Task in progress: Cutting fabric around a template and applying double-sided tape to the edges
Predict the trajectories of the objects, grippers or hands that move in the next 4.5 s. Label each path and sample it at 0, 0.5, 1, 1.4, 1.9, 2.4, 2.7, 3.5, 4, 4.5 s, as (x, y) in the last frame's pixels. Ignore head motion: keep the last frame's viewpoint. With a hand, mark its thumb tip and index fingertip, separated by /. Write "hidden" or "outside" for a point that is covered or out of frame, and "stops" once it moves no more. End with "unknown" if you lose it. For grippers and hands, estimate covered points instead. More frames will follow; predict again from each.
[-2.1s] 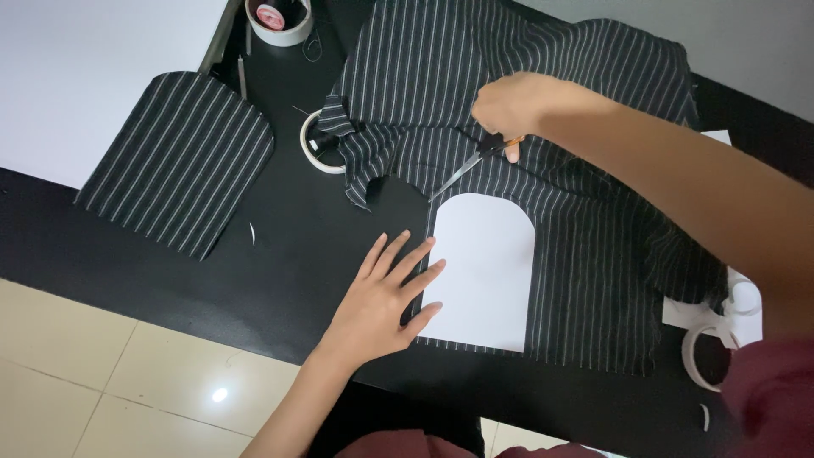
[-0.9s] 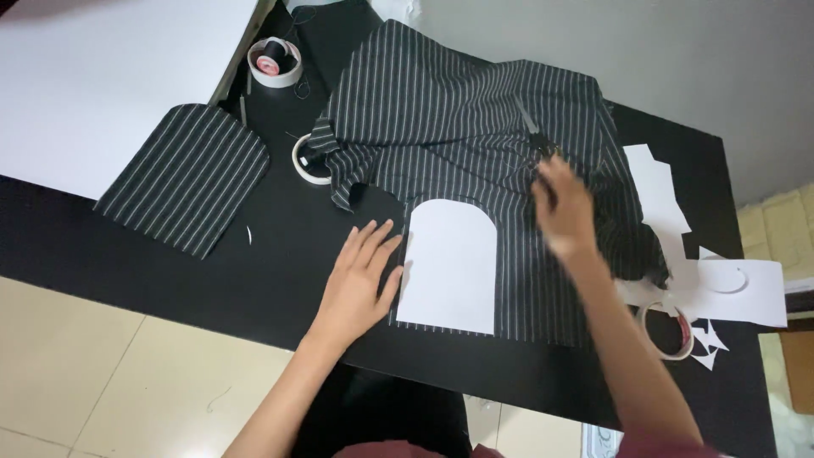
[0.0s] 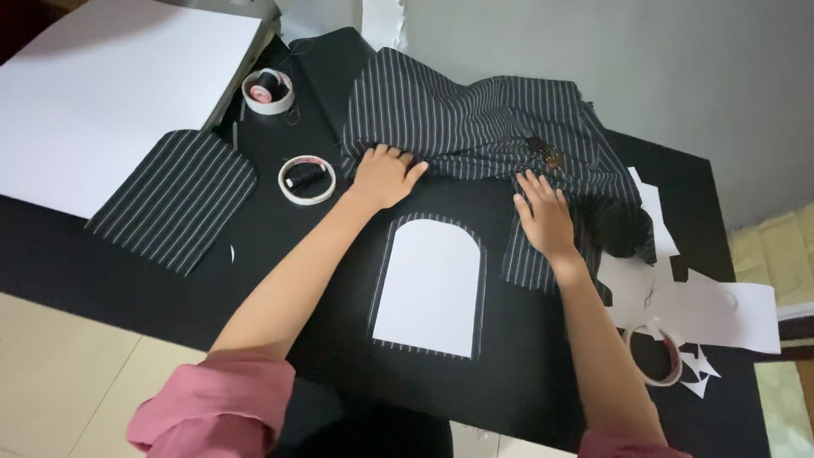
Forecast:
orange-handled scissors: (539, 149) (539, 149) (561, 142) (664, 216) (630, 338) (590, 312) (574, 310) (562, 336) stops
large black pinstriped fabric: (490, 140) (504, 140) (499, 134) (543, 124) (582, 146) (555, 130) stops
white double-sided tape roll: (307, 179) (307, 179) (307, 179) (307, 179) (307, 179) (307, 179) (307, 179) (297, 148) (280, 114) (441, 306)
left hand: (426, 165)/(411, 160) (443, 177)/(430, 179) (430, 167)/(405, 110) (510, 35)/(523, 24) (543, 200)/(554, 134) (549, 199)/(542, 189) (486, 206)/(492, 191) (286, 161)/(286, 161) (285, 128)/(290, 114) (429, 346)/(449, 346)
right hand: (515, 197)/(519, 177) (565, 165)/(560, 165) (553, 150)/(562, 152) (652, 244)/(649, 240) (602, 351)/(608, 336) (559, 342)/(582, 320) (551, 343)/(571, 324) (555, 339)/(567, 323) (556, 340)/(567, 321) (446, 313)/(468, 288)

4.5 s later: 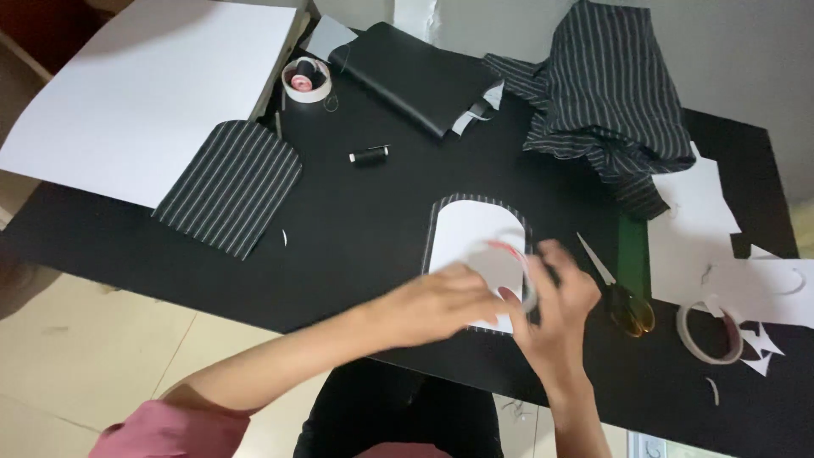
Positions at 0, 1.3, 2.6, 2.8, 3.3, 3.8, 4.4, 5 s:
white double-sided tape roll: (500, 276) (560, 267) (527, 247) (509, 234) (486, 259) (492, 278) (484, 250) (488, 300)
left hand: (493, 314)/(515, 312) (322, 92)/(311, 73) (502, 301)/(480, 215) (489, 283)/(438, 194) (483, 307)/(482, 301) (464, 314)/(501, 299) (473, 298)/(486, 275) (470, 319)/(502, 316)
right hand: (505, 283)/(528, 257) (595, 246)/(558, 244) (523, 270)/(523, 287) (543, 282)/(527, 268) (549, 262)/(535, 261) (532, 260)/(532, 241) (513, 269)/(505, 238) (515, 276)/(527, 249)

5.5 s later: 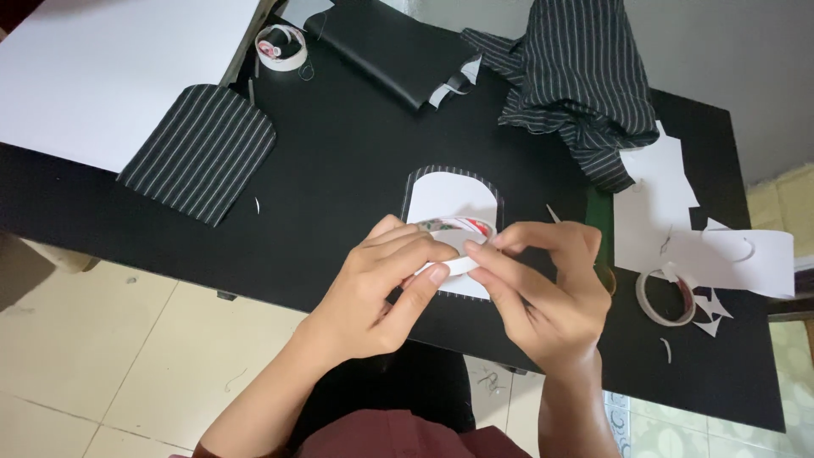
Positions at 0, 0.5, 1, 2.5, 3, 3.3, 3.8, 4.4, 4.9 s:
white arched paper template: (452, 210) (452, 210) (452, 210) (429, 240) (423, 237) stops
arched pinstriped fabric piece: (452, 223) (452, 223) (452, 223) (428, 242) (448, 252) stops
white double-sided tape roll: (454, 246) (442, 277) (543, 322) (594, 283) (514, 252) (490, 247) (415, 202) (510, 281) (542, 243)
left hand: (446, 266)/(469, 272) (438, 262)/(456, 286) (512, 278)/(513, 290) (358, 221)/(341, 191) (545, 315)/(526, 255) (516, 272)/(519, 284) (444, 200)/(409, 199) (515, 292)/(520, 294) (471, 224)/(474, 225)
right hand: (474, 257)/(472, 246) (477, 290)/(481, 281) (592, 316)/(580, 281) (638, 233)/(634, 223) (546, 194)/(545, 186) (523, 208)/(571, 160) (541, 210)/(545, 205) (603, 192)/(602, 178) (547, 200)/(578, 165)

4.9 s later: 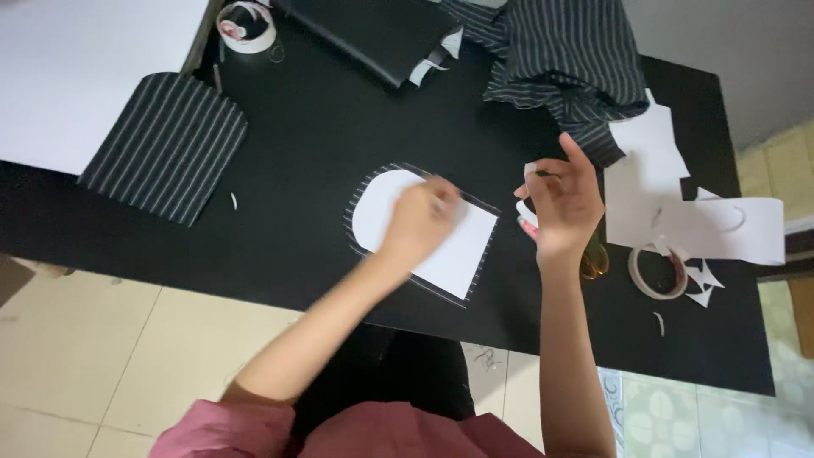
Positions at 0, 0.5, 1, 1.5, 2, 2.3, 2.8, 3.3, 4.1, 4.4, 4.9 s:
white arched paper template: (439, 244) (426, 232) (465, 126) (460, 156) (471, 151) (484, 160) (476, 178) (475, 183) stops
white double-sided tape roll: (530, 221) (530, 232) (543, 244) (527, 238) (536, 242) (516, 233) (498, 235) (484, 235) stops
left hand: (457, 205)/(460, 206) (414, 209)/(394, 170) (407, 169)/(396, 131) (408, 141)/(371, 79) (450, 122)/(496, 68) (470, 111)/(497, 100) (488, 149)/(513, 153) (478, 158)/(504, 164) (482, 155)/(509, 159) stops
right hand: (533, 176)/(565, 138) (532, 179)/(542, 161) (553, 199)/(557, 187) (495, 185)/(496, 175) (520, 189)/(517, 187) (533, 182)/(537, 167) (494, 174)/(538, 133) (490, 168)/(549, 120) (489, 166)/(549, 115) stops

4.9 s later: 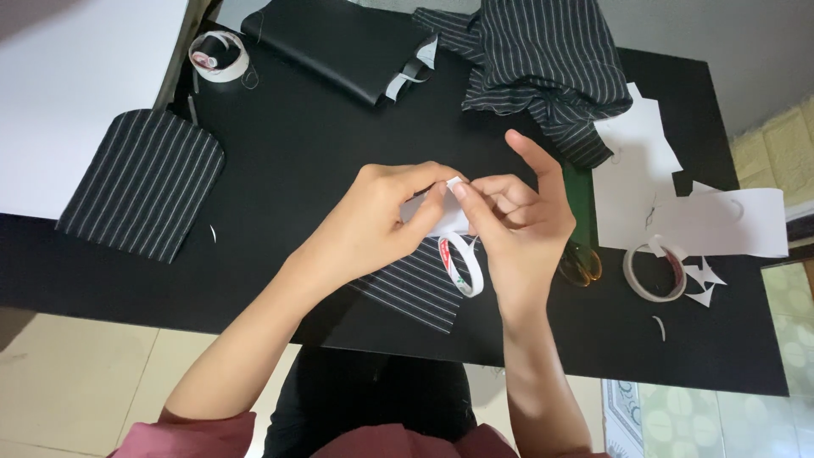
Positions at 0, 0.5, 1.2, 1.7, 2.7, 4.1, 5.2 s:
white arched paper template: (443, 214) (441, 205) (401, 197) (385, 198) (388, 194) (335, 179) (308, 163)
white double-sided tape roll: (460, 263) (446, 259) (421, 249) (421, 251) (422, 248) (392, 261) (423, 274)
left hand: (445, 184)/(473, 190) (449, 167)/(453, 180) (417, 150)/(410, 148) (401, 132)/(403, 138) (414, 132)/(406, 142) (367, 125)/(375, 142) (331, 78)/(344, 99)
right hand: (458, 188)/(512, 133) (456, 190)/(507, 134) (426, 205)/(456, 162) (419, 202)/(435, 172) (418, 197)/(423, 197) (389, 225)/(404, 184) (394, 221)/(392, 207)

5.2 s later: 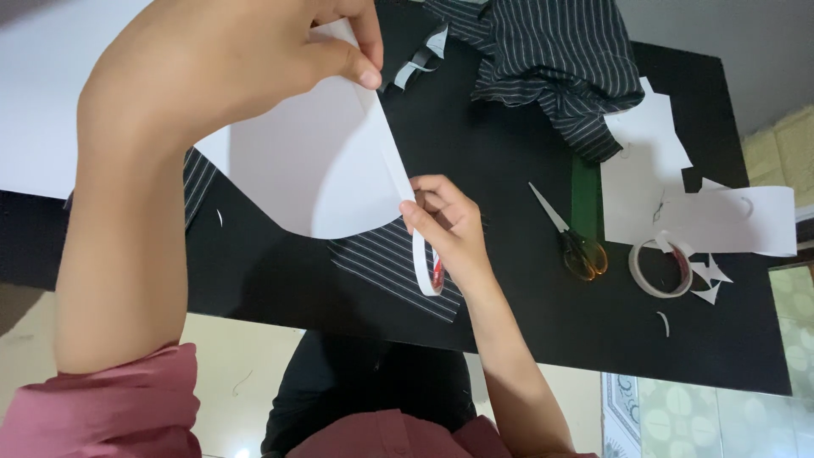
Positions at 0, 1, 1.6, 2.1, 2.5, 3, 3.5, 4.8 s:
orange-handled scissors: (571, 238) (571, 238) (571, 238) (565, 234) (572, 241) (526, 198) (495, 139) (530, 152)
white arched paper template: (318, 146) (255, 157) (424, 160) (421, 92) (421, 86) (425, 110) (436, 128) (376, 81)
white double-sided tape roll: (429, 262) (448, 242) (433, 200) (410, 149) (391, 140) (382, 156) (387, 153) (401, 160)
left hand: (345, 58)/(356, 80) (404, 203)/(396, 175) (408, 160)/(412, 159) (397, 110)/(406, 102) (373, 89)/(381, 80) (380, 96)/(385, 89) (386, 106)/(397, 100) (329, 65)/(328, 56)
right hand: (402, 208)/(399, 194) (417, 194)/(421, 197) (430, 192)/(442, 145) (562, 227)/(563, 227) (587, 263)/(590, 251) (520, 241)/(530, 229) (511, 183)/(553, 165) (528, 179)/(581, 169)

